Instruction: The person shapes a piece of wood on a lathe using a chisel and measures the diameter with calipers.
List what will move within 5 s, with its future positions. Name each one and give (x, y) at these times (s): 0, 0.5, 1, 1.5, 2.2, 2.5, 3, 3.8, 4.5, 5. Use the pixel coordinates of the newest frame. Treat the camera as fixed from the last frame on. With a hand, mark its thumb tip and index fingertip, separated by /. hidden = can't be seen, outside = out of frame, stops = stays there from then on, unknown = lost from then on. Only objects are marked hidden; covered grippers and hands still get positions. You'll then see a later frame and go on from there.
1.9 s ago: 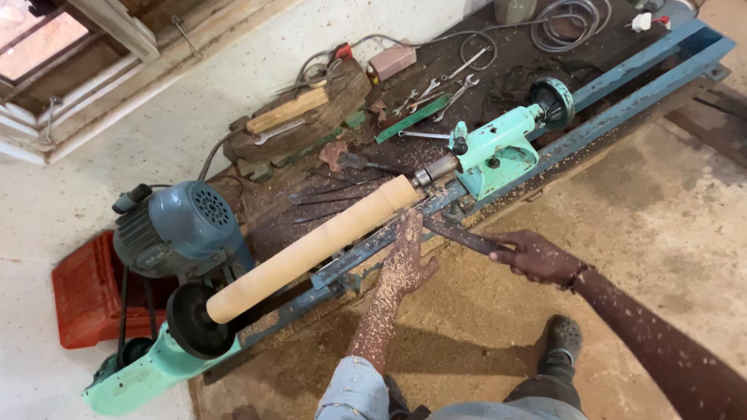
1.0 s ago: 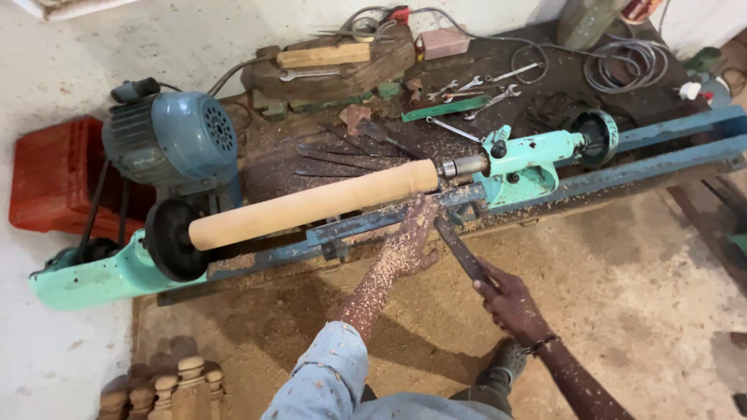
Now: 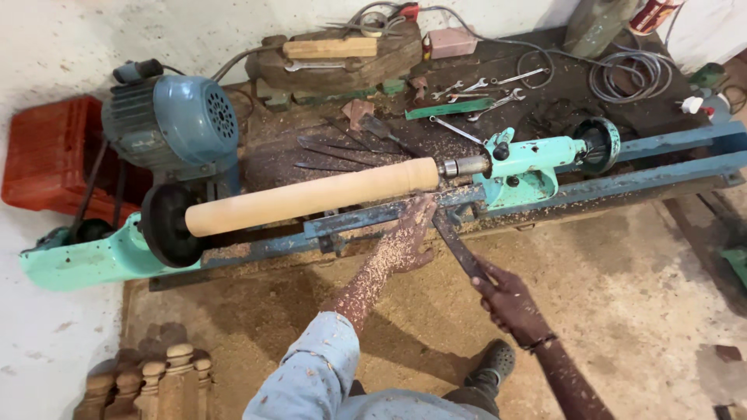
long dark flat steel chisel: (462, 254) (439, 266) (433, 268) (460, 255) (472, 238) (474, 235) (459, 261) (440, 268) (471, 244) (474, 236)
right hand: (473, 281)/(474, 258) (435, 296)/(448, 270) (426, 299)/(439, 271) (468, 285)/(469, 258) (490, 258)/(484, 235) (491, 254)/(484, 231) (463, 291)/(469, 262) (437, 299)/(448, 273) (488, 268)/(483, 242) (492, 255)/(484, 232)

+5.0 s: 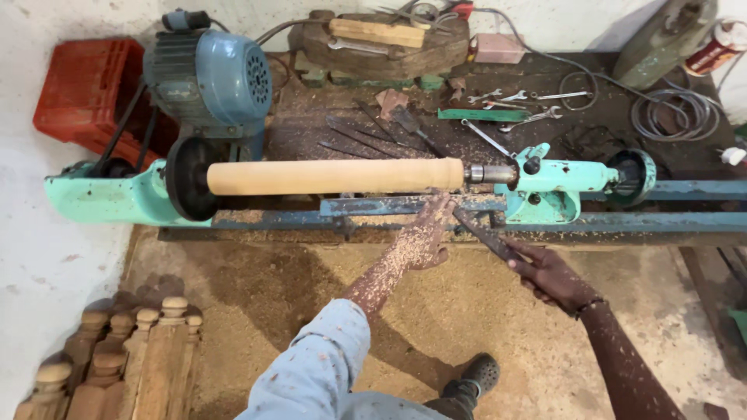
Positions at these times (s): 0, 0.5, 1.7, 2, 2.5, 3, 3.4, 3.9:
long dark flat steel chisel: (494, 244) (473, 270) (482, 257) (497, 253) (460, 263) (470, 260) (486, 250) (500, 241)
right hand: (509, 266)/(504, 241) (473, 297)/(484, 269) (489, 292)/(494, 263) (509, 281)/(507, 251) (452, 295)/(471, 269) (470, 296)/(480, 269) (499, 283)/(500, 256) (519, 267)/(515, 240)

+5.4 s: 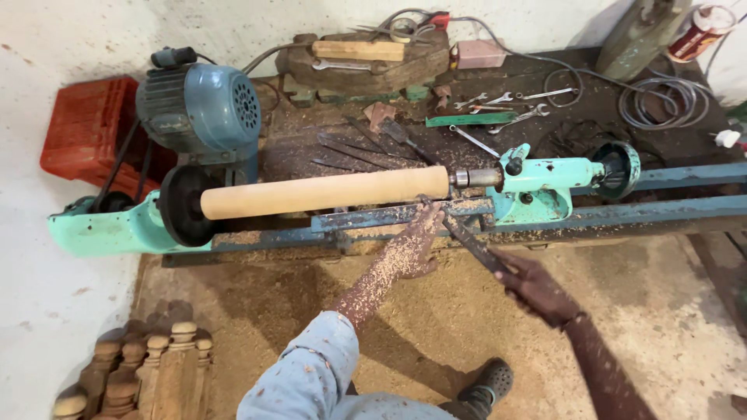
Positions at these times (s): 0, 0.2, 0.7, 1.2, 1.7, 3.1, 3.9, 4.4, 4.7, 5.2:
long dark flat steel chisel: (479, 251) (471, 264) (458, 273) (475, 265) (478, 263) (427, 272) (503, 138) (446, 123) (441, 147) (435, 145)
left hand: (434, 262)/(440, 210) (439, 262)/(447, 211) (441, 260)/(455, 211) (444, 263)/(453, 211) (440, 261)/(452, 211) (379, 228)/(368, 191) (420, 171)/(401, 170) (442, 170)/(426, 188) (442, 172)/(419, 195) (438, 176)/(422, 179)
right hand: (495, 277)/(491, 248) (481, 294)/(482, 266) (455, 300)/(467, 273) (484, 297)/(487, 270) (489, 293)/(491, 267) (433, 316)/(441, 306) (526, 189)/(541, 198) (463, 143)/(472, 141) (448, 160)/(457, 160) (424, 173)/(426, 151)

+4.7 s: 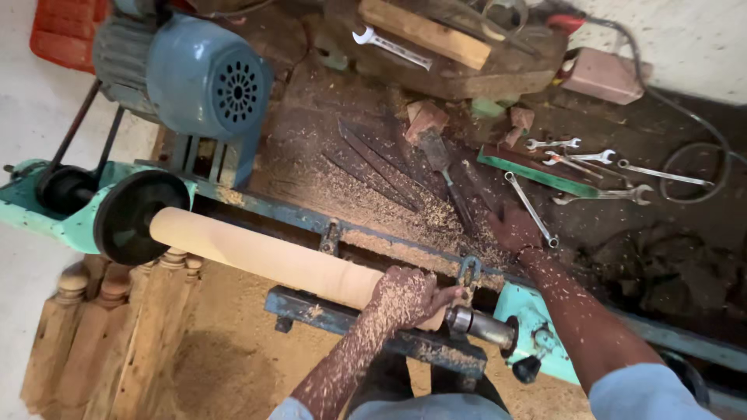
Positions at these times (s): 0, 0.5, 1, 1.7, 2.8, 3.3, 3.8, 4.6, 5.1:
wide-blade chisel with dark handle: (448, 180) (450, 171) (463, 180) outside outside outside outside outside outside
left hand: (456, 296)/(417, 301) (450, 293)/(431, 277) (450, 297)/(420, 302) (392, 380)/(396, 347) outside/(444, 413) (413, 407)/(441, 394) (404, 416)/(431, 406) (382, 410)/(406, 401) (378, 408)/(397, 390)
right hand: (489, 216)/(503, 214) (452, 216)/(469, 184) (465, 204)/(474, 214) outside outside outside outside outside outside

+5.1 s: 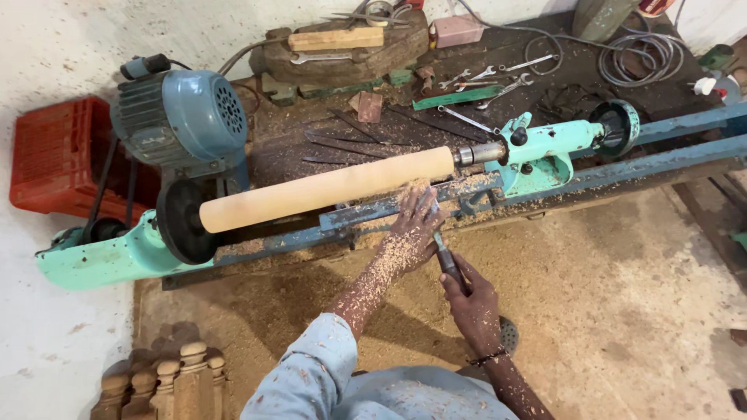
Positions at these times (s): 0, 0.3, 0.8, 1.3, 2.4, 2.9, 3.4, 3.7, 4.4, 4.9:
wide-blade chisel with dark handle: (440, 243) (449, 243) (462, 239) (474, 236) (421, 255) (407, 260) (393, 263) (388, 263) (390, 263) (393, 259)
left hand: (441, 244)/(445, 209) (451, 241)/(452, 209) (469, 237)/(466, 206) (475, 239)/(477, 202) (424, 255)/(425, 221) (408, 259)/(414, 224) (398, 258)/(399, 228) (389, 264)/(392, 229) (392, 256)/(394, 226) (393, 259)/(401, 224)
right hand: (445, 278)/(455, 256) (452, 277)/(462, 255) (468, 272)/(477, 252) (478, 271)/(487, 248) (422, 293)/(433, 265) (409, 300)/(420, 272) (395, 303)/(404, 275) (387, 302)/(398, 274) (389, 300)/(401, 273) (392, 298)/(405, 272)

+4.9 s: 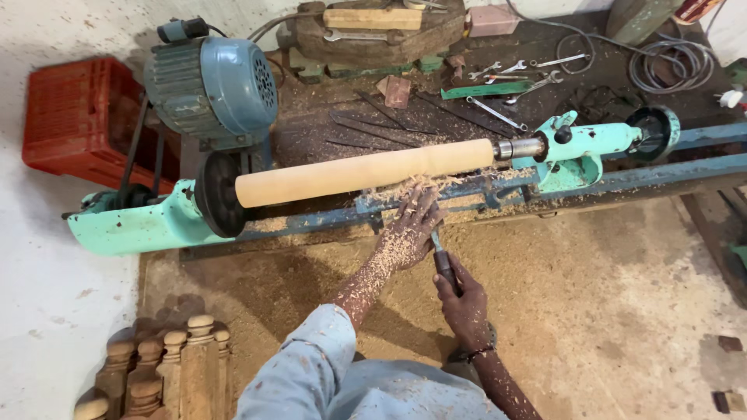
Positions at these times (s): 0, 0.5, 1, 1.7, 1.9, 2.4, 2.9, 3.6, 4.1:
wide-blade chisel with dark handle: (437, 243) (431, 248) (426, 247) (421, 247) (415, 249) (411, 250) (415, 249) (425, 248) (419, 251)
left hand: (434, 243)/(445, 209) (425, 250)/(441, 218) (431, 241)/(436, 210) (425, 241)/(429, 214) (414, 245)/(423, 216) (413, 250)/(420, 217) (421, 251)/(427, 218) (416, 241)/(433, 217) (419, 244)/(430, 216)
right hand: (437, 280)/(449, 256) (434, 289)/(444, 261) (428, 283)/(440, 257) (423, 282)/(433, 256) (416, 283)/(425, 258) (408, 286)/(419, 260) (414, 286)/(426, 260) (425, 283)/(436, 257) (421, 286)/(432, 260)

